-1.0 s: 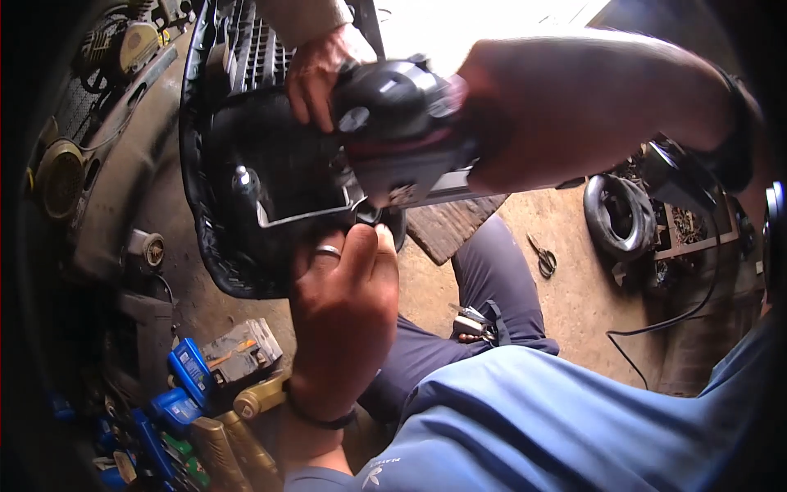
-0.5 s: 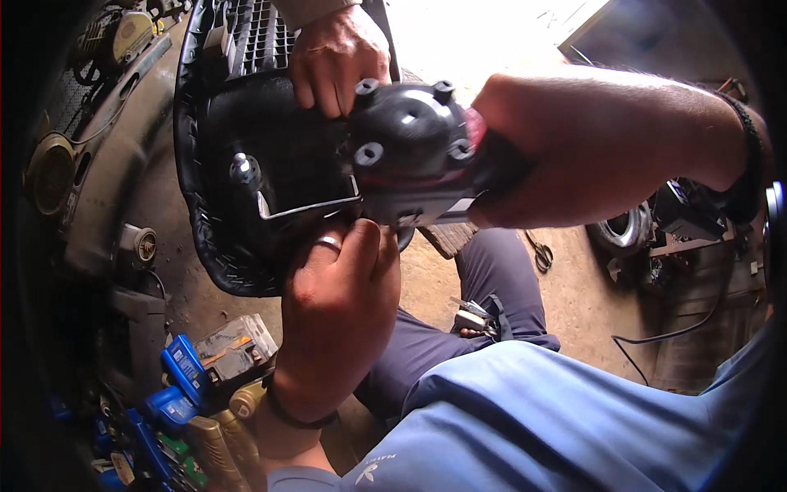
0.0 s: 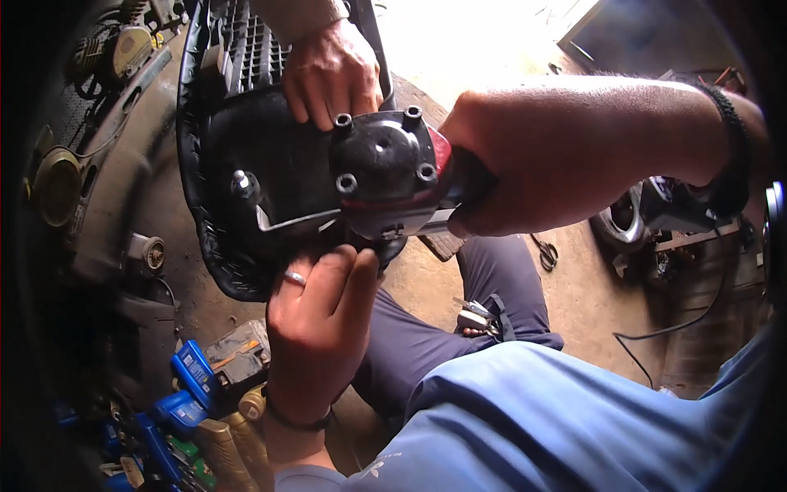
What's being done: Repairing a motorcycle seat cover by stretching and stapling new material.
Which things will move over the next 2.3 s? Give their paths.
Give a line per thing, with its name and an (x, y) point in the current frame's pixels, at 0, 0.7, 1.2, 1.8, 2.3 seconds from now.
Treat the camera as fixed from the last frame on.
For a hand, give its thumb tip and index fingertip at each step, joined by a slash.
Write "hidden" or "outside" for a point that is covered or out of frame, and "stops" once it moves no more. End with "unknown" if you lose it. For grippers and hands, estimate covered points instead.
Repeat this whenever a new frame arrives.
black and red pneumatic staple gun: (396, 176) (453, 162) (405, 169) (556, 212) (507, 264)
black motorcycle seat: (277, 138) (283, 146) (274, 153) (302, 128) (307, 117)
left hand: (359, 278)/(370, 249) (348, 291)/(356, 255) (349, 289)/(353, 260) (370, 286)/(364, 243) (298, 259)/(286, 203)
right hand: (298, 264)/(338, 247) (490, 244)/(520, 222) (462, 229)/(502, 222) (573, 238)/(554, 216) (507, 283)/(502, 278)

